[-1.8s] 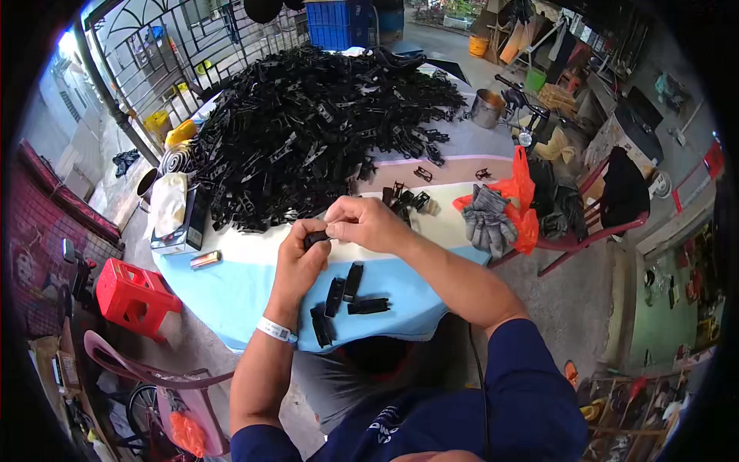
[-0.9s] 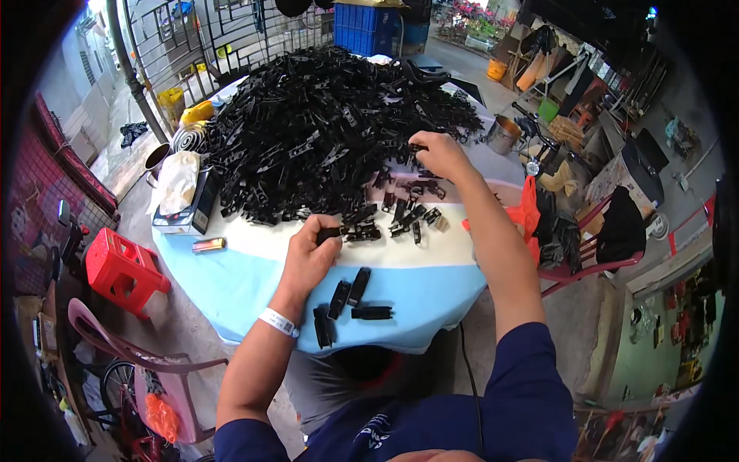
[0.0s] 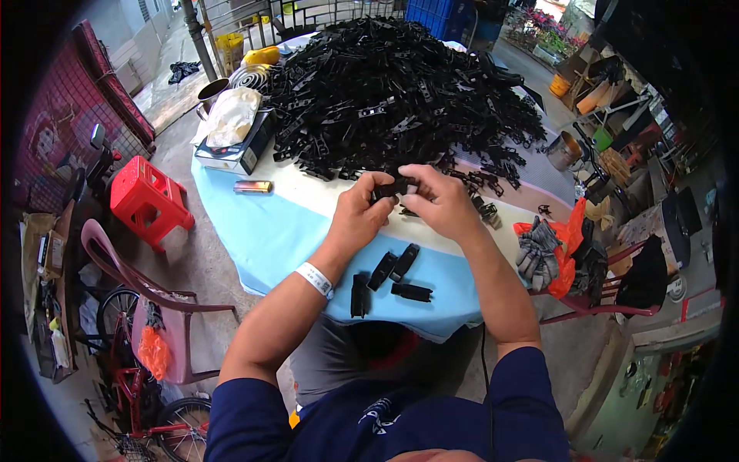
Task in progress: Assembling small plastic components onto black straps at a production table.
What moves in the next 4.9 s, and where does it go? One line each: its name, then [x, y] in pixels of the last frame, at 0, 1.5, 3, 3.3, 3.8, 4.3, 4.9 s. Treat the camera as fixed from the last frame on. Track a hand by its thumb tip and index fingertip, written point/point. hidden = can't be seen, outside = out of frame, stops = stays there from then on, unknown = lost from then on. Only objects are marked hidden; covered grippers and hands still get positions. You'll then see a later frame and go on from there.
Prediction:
black plastic clip: [388, 189] [398, 209] hidden [392, 244] stops
left hand: [392, 200]/[391, 186] [404, 221]/[409, 201] [409, 232]/[415, 225] [383, 208]/[386, 184] [383, 203]/[379, 192] [390, 201]/[387, 188] [390, 204]/[395, 179]
right hand: [410, 198]/[403, 173] [408, 214]/[399, 171] [451, 182]/[449, 175] [428, 200]/[427, 194] [423, 218]/[424, 214] [425, 186]/[422, 180] [412, 179]/[414, 177]

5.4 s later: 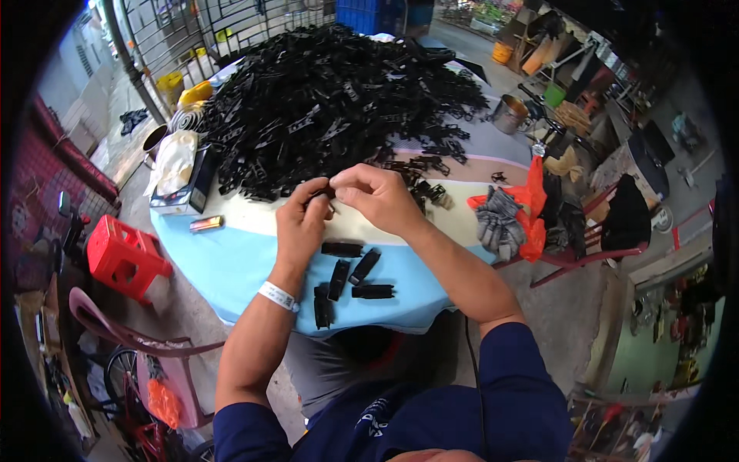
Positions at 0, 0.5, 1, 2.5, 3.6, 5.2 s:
black plastic clip: [324, 193] [329, 199] [328, 202] [325, 202] [360, 229] [377, 278]
left hand: [322, 196]/[327, 182] [324, 190]/[333, 185] [321, 185]/[329, 178] [320, 196]/[327, 188] [363, 229]/[371, 218] [330, 184]/[332, 168]
right hand: [341, 195]/[337, 186] [366, 188]/[381, 156] [449, 198]/[442, 191] [424, 83]/[429, 85] [453, 172]/[456, 158] [485, 123]/[490, 115]

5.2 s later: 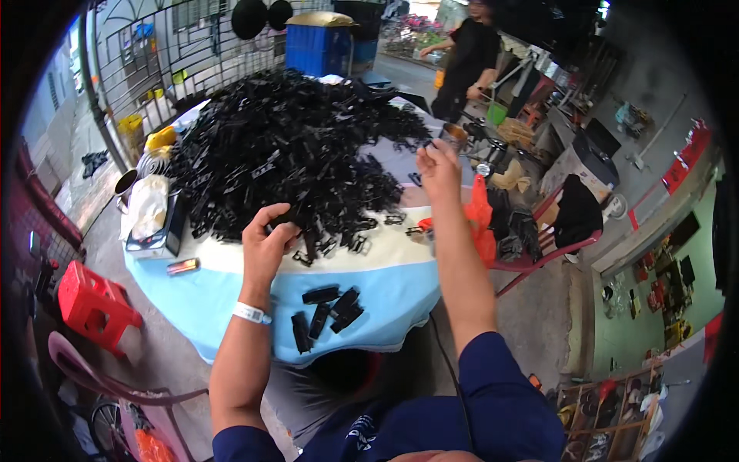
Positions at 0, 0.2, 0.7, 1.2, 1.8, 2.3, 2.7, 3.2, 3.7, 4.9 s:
black plastic clip: [281, 223] [279, 223] [297, 225] [303, 232] [303, 223] [305, 232] [335, 281] stops
black plastic clip: hidden hidden hidden hidden hidden hidden hidden [287, 218] [305, 221] [304, 225]
left hand: [291, 224]/[292, 209] [287, 228]/[286, 210] [302, 232]/[301, 211] [308, 236]/[306, 213] [302, 228]/[304, 207] [289, 227]/[304, 215] [272, 221]/[293, 235] [272, 216]/[274, 203] [299, 233]/[301, 210] [303, 241]/[304, 212]
right hand: [425, 153]/[428, 144] [418, 154]/[421, 147] [304, 217]/[299, 211] [308, 222]/[306, 216] [306, 214]/[300, 205] [311, 217]/[305, 214] [317, 244]/[300, 244] [313, 226]/[301, 212] [311, 215]/[305, 211] [318, 217]/[313, 209]

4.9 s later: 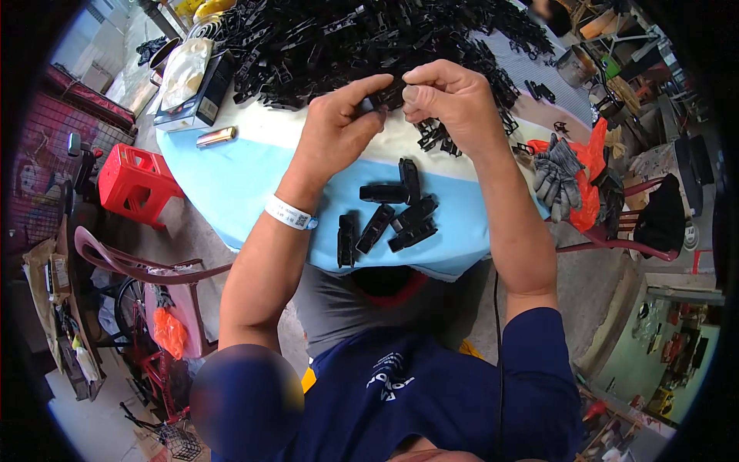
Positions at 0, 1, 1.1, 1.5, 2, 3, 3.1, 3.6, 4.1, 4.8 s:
black plastic clip: [385, 98] [378, 112] [375, 112] [307, 90] [320, 109] [330, 111] [334, 111] hidden hidden hidden
left hand: [378, 119]/[387, 82] [373, 114]/[386, 105] [365, 110]/[377, 108] [297, 81]/[298, 87] [317, 86]/[313, 90] [328, 90]/[328, 92] [330, 89]/[331, 92] [331, 87]/[332, 91] [332, 88]/[333, 92] [328, 98]/[328, 103]
right hand: [407, 91]/[401, 81] [431, 100]/[429, 94] [434, 104]/[432, 94] [405, 118]/[404, 107] [371, 128]/[355, 121] [427, 89]/[422, 81] [424, 90]/[420, 82] [489, 96]/[490, 89] [508, 83]/[506, 69] [538, 89]/[531, 77]

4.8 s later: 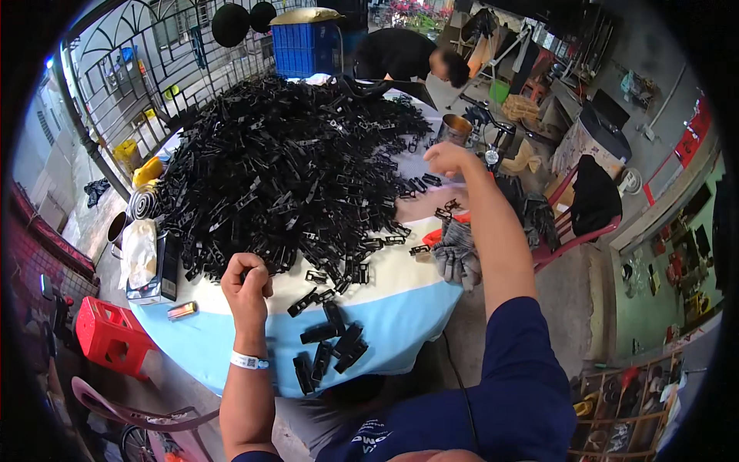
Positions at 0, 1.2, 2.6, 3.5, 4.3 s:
black plastic clip: hidden [294, 267] [291, 259] [360, 321] [360, 321]
left hand: [261, 265]/[263, 270] [305, 270]/[304, 242] [296, 262]/[297, 233] [306, 307]/[319, 301] [258, 269]/[264, 256]
right hand: [436, 173]/[428, 164] [316, 264]/[306, 250] [313, 252]/[305, 243] [337, 238]/[329, 224] [336, 227]/[330, 214]

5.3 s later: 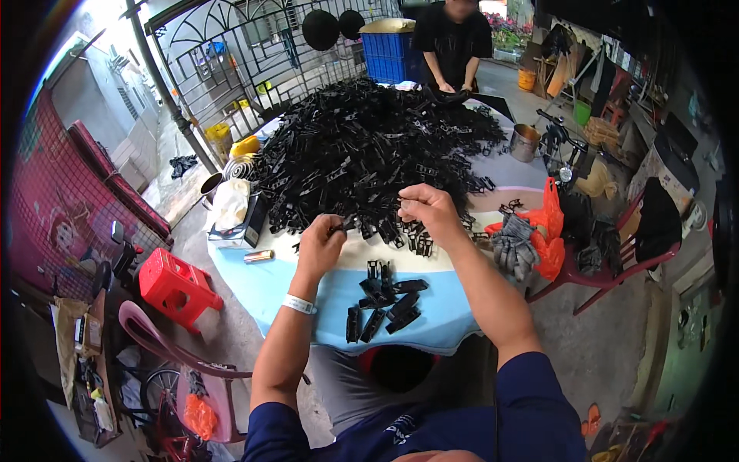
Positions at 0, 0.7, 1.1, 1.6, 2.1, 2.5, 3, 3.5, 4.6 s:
black plastic clip: [343, 228] [380, 227] [361, 221] [371, 224] [371, 221] [365, 222] [359, 227] [358, 211] [339, 220]
small black plastic frame piece: [406, 203] [389, 219] hidden hidden hidden hidden hidden hidden hidden
left hand: [340, 231]/[340, 225] [381, 234]/[381, 210] [353, 220]/[362, 211] [366, 222]/[373, 213] [366, 220]/[372, 211] [362, 221]/[366, 213] [354, 227]/[359, 217] [352, 212]/[357, 203] [331, 207]/[339, 206]
right hand: [404, 202]/[400, 195] [389, 220]/[390, 217] [493, 185]/[504, 183] [404, 166]/[424, 161] [491, 200]/[501, 197] [424, 194]/[430, 195] [406, 133]/[414, 121] [490, 169]/[496, 162] [409, 198]/[406, 190]

